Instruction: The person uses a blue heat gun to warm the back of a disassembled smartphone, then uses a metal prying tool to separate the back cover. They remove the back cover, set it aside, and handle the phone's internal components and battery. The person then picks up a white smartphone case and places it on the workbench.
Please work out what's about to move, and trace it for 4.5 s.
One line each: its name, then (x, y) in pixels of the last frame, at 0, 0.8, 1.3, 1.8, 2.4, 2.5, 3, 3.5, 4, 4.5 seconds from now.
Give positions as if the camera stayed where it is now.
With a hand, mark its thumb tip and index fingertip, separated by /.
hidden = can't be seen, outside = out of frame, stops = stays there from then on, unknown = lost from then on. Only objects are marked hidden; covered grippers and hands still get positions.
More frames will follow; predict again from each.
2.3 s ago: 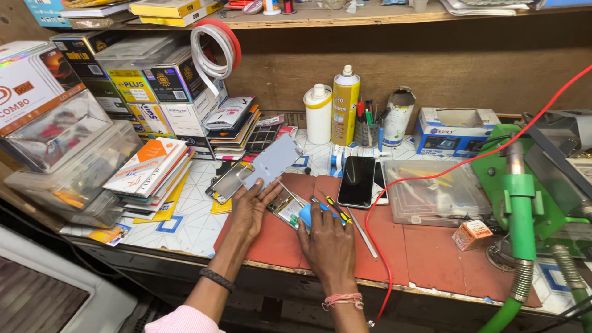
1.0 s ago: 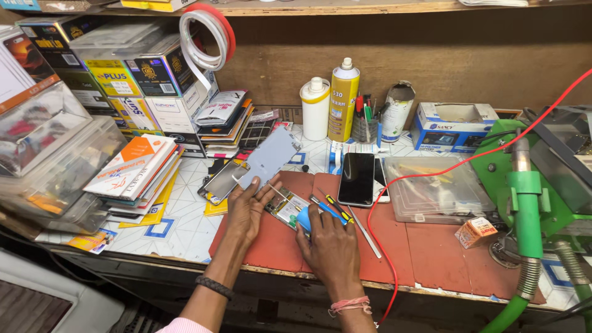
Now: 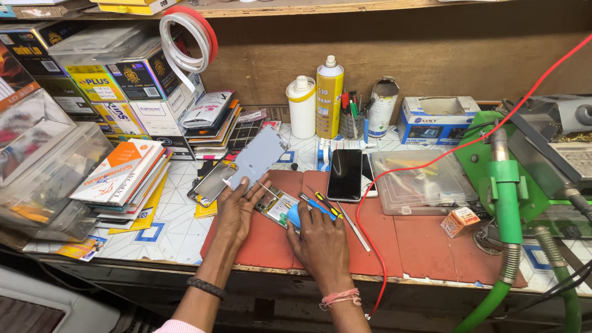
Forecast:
grey-blue phone back cover: (256, 158) (256, 157) (257, 158) (257, 159) (256, 161) (255, 161) (255, 160) (254, 159) (251, 158) (287, 186)
blue tool with long metal needle tip: (293, 214) (294, 214) (293, 215) (293, 216) (292, 217) (292, 216) (291, 217) (291, 218) (304, 209) (302, 214)
left hand: (246, 178)/(250, 168) (245, 179)/(248, 172) (246, 179)/(249, 170) (247, 179)/(253, 171) (246, 180)/(250, 170) (246, 180)/(250, 170) (246, 180)/(252, 171) (246, 180)/(250, 170) (232, 173)/(240, 169) (257, 183)/(244, 173)
right hand: (289, 224)/(304, 201) (289, 223)/(305, 202) (289, 224)/(304, 203) (288, 225)/(303, 206) (288, 225)/(303, 205) (288, 225)/(303, 206) (289, 226)/(302, 208) (289, 228)/(302, 208) (298, 216)/(318, 199) (293, 220)/(315, 207)

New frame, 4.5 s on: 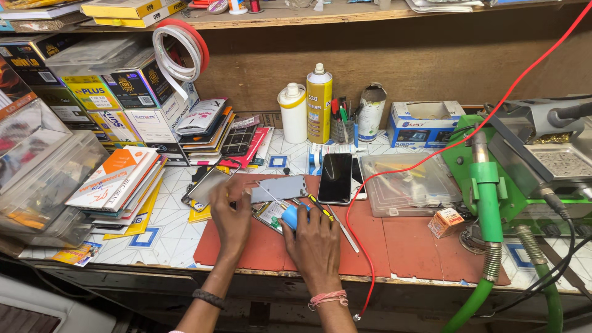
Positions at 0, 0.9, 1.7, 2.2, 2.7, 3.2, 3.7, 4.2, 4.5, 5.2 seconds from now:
grey-blue phone back cover: (278, 189) (278, 189) (278, 189) (274, 188) (247, 180) (247, 180) (247, 185) (226, 204) (248, 205) (250, 188)
blue tool with long metal needle tip: (290, 216) (278, 220) (292, 215) (296, 212) stops
left hand: (247, 187)/(234, 178) (237, 187)/(242, 185) (176, 196)/(183, 193) (268, 197)/(238, 178) (249, 190)/(248, 176) (219, 182)/(221, 177) (240, 189)/(224, 175) (218, 180)/(221, 177) (245, 191)/(238, 170) (261, 201)/(252, 180)
right hand: (282, 222)/(303, 209) (271, 230)/(289, 212) (283, 221)/(305, 210) (286, 218)/(310, 207) (288, 214)/(312, 208) (292, 219)/(310, 205) stops

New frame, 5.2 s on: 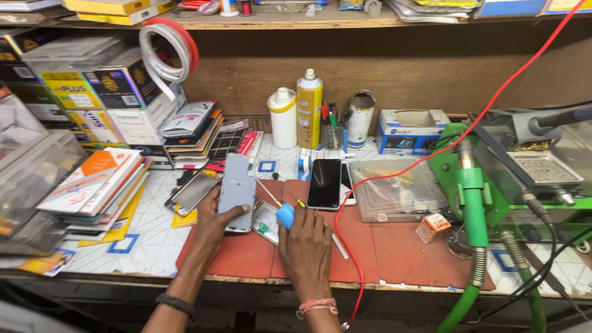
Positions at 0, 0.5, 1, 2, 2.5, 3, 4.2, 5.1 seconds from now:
grey-blue phone back cover: (237, 192) (245, 190) (249, 185) (256, 197) (254, 199) (248, 194) stops
left hand: (248, 207)/(239, 185) (251, 210)/(243, 184) (239, 194)/(235, 192) (254, 207)/(250, 204) (253, 207)/(250, 203) (246, 203)/(246, 197) (247, 203)/(246, 197) (242, 202)/(242, 198)

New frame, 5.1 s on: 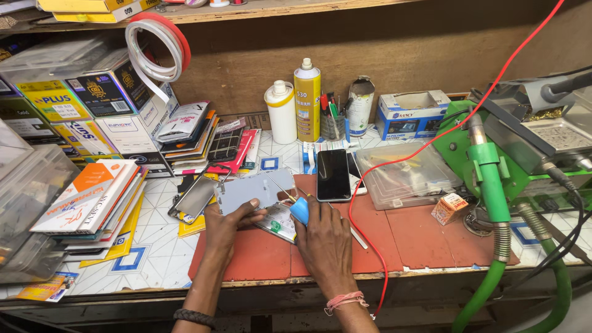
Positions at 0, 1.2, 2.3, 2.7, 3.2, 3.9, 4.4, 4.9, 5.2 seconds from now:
grey-blue phone back cover: (256, 191) (255, 192) (248, 189) (235, 187) (231, 185) stops
left hand: (253, 201)/(252, 197) (261, 206)/(258, 195) (248, 197)/(252, 193) (237, 193)/(246, 190) (235, 192)/(240, 186) (232, 193)/(233, 186) (233, 193)/(237, 185) (232, 196)/(238, 189) (232, 195)/(241, 191)

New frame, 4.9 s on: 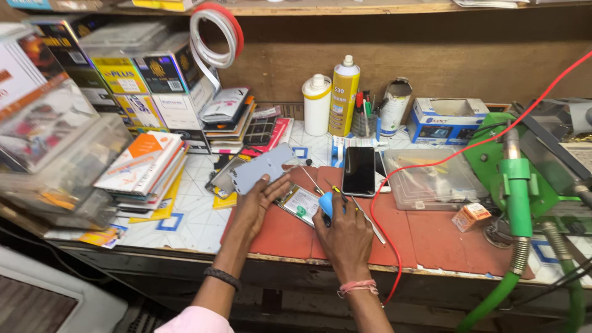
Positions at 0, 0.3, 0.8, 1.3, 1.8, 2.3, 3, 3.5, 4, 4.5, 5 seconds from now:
right hand: (321, 209)/(339, 194) (319, 210)/(336, 195) (315, 213)/(331, 198) (315, 213)/(329, 196) (312, 216)/(329, 198) (313, 214)/(329, 197) (312, 214)/(328, 197) (314, 214)/(329, 198) (315, 213)/(330, 198) (313, 215)/(329, 198) (311, 217)/(326, 200)

